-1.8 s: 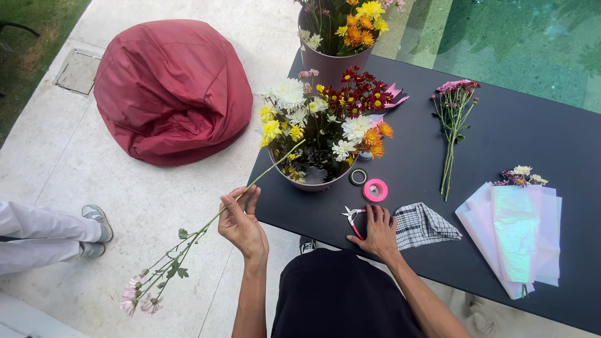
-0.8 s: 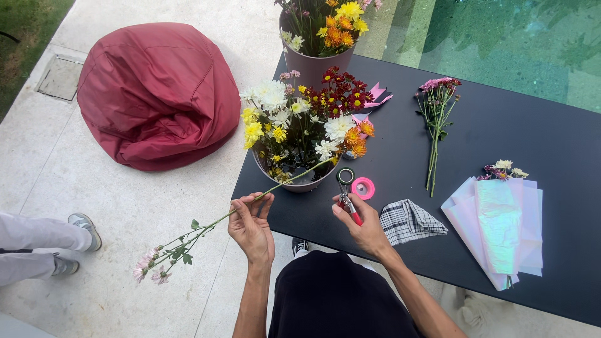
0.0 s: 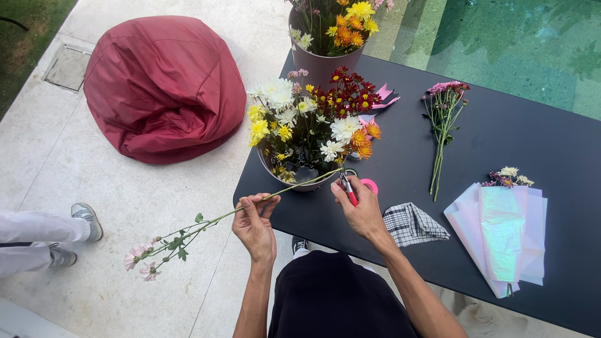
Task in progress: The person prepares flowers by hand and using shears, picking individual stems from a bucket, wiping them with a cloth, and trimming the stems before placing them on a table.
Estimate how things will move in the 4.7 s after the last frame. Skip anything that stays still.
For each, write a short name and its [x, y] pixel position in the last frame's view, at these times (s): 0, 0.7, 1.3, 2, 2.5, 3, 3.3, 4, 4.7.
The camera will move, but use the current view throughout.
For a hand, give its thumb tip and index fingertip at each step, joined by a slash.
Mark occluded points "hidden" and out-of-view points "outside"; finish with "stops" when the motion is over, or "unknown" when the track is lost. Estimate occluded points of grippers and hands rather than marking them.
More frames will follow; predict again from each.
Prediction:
pale pink flower stem: [216, 220] [216, 211] [227, 162] [322, 124] [431, 141] [446, 143] [443, 140] [451, 148] [451, 148]
red-handled shears: [348, 189] [351, 191] [347, 222] [356, 219] [356, 219] [356, 219] [356, 219] [360, 212] [346, 221]
left hand: [243, 199]/[262, 199] [250, 192]/[269, 195] [289, 171]/[302, 183] [369, 164]/[369, 180] [435, 172]/[422, 184] [429, 198]/[420, 188] [409, 230]/[403, 217] [372, 224]/[368, 228] [344, 228]/[340, 238]
right hand: [331, 186]/[333, 186] [341, 184]/[343, 201] [341, 226]/[356, 213] [343, 221]/[360, 205] [406, 208]/[400, 204] [425, 181]/[422, 185] [429, 175]/[429, 178] [410, 189]/[416, 186] [359, 225]/[362, 216]

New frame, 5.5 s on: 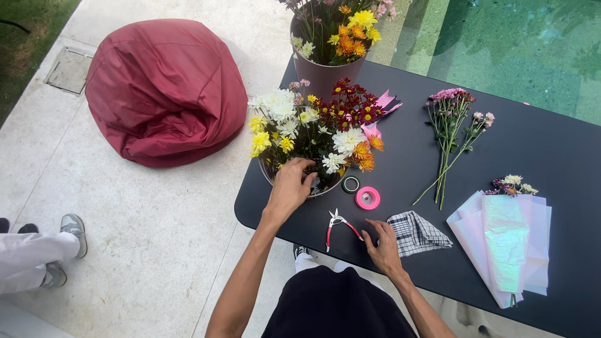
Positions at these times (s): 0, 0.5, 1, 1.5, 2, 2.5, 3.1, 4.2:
orange chrysanthemum stem: [355, 160] [346, 161] [311, 157] [295, 157] [219, 160] [221, 199] [239, 224] [234, 228]
left hand: [312, 173]/[313, 162] [318, 172]/[316, 167] [302, 163]/[305, 156] [293, 166]/[303, 161] [237, 169]/[250, 159] [256, 203]/[233, 179] [270, 202]/[274, 197] [269, 203]/[272, 198]
right hand: [363, 232]/[365, 219] [354, 222]/[356, 212] [355, 207]/[359, 198] [314, 163]/[318, 139] [306, 167]/[305, 158] [300, 179]/[290, 175] [300, 208]/[317, 174] [296, 206]/[306, 171]

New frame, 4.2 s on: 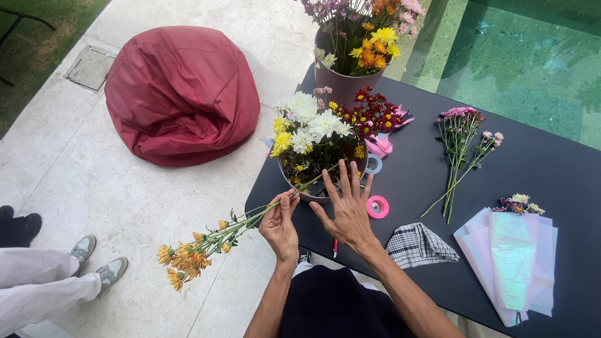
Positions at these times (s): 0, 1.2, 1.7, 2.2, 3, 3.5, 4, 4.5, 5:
red-handled shears: [337, 242] [337, 242] [337, 242] [352, 227] [376, 229] [389, 236] stops
black and white checkered cloth: [420, 246] [420, 246] [420, 246] [420, 246] [420, 246] [422, 249] [445, 238] [448, 209] [430, 205]
orange chrysanthemum stem: [252, 218] [251, 221] [243, 222] [249, 213] [277, 208] [303, 211] [323, 210] [339, 228] [339, 236]
left hand: [285, 198]/[288, 193] [285, 200]/[288, 197] [278, 199]/[283, 194] [280, 197]/[284, 193] [305, 198]/[309, 195] [335, 204]/[338, 202] [356, 207]/[360, 206] [375, 222]/[380, 222] [374, 230]/[378, 223]
right hand: [311, 203]/[323, 169] [321, 203]/[340, 168] [326, 250]/[357, 227] [339, 237]/[357, 231] [353, 241]/[374, 227] [409, 244]/[443, 233] [445, 233]/[449, 231] [490, 195]/[452, 192] [466, 202]/[437, 184]

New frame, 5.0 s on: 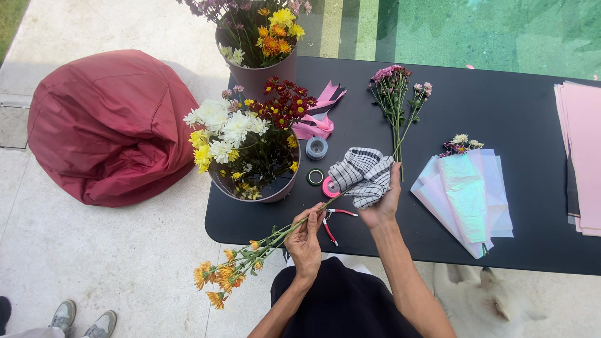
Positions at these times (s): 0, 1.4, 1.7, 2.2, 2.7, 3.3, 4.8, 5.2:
red-handled shears: [332, 218] [332, 218] [332, 218] [332, 218] [326, 220] [349, 209] [354, 192] [355, 194]
black and white checkered cloth: [362, 176] [385, 177] [393, 191] [375, 217] stops
orange chrysanthemum stem: [284, 232] [290, 214] [256, 200] [236, 211] [237, 210] [247, 206] [241, 201] [242, 199]
left hand: [315, 216]/[319, 207] [325, 202]/[328, 198] [285, 191]/[290, 187] [267, 192]/[273, 188] [271, 193]/[278, 190] [276, 192]/[282, 188] [273, 194]/[281, 194] [277, 193]/[284, 194]
right hand: [396, 161]/[368, 152] [418, 157]/[387, 153] [401, 165]/[420, 182] [327, 236]/[342, 208] [330, 239]/[337, 213] [338, 213]/[335, 204] [340, 188]/[341, 208] [348, 192]/[351, 217]

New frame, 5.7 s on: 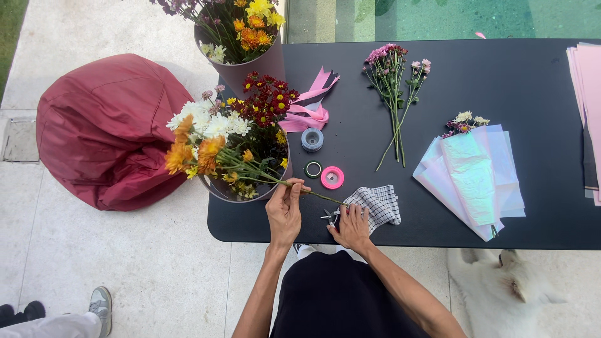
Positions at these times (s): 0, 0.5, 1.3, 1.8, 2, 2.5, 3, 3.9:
pale pink flower stem: [405, 112] [405, 112] [405, 112] [409, 107] [409, 106] [407, 107] [415, 89] [398, 104]
orange chrysanthemum stem: [254, 172] [355, 128] [414, 101] [413, 86] stops
left hand: [297, 185]/[304, 183] [355, 168]/[353, 172] [397, 181]/[389, 174] [387, 173]/[379, 164] [397, 176]/[389, 174] [413, 181]/[404, 173] stops
right hand: [327, 228]/[342, 210] [343, 201]/[344, 199] [403, 150]/[402, 150] [391, 141]/[396, 142] [396, 136]/[407, 136] [403, 139]/[408, 133] [410, 128]/[416, 126] [397, 136]/[406, 128]

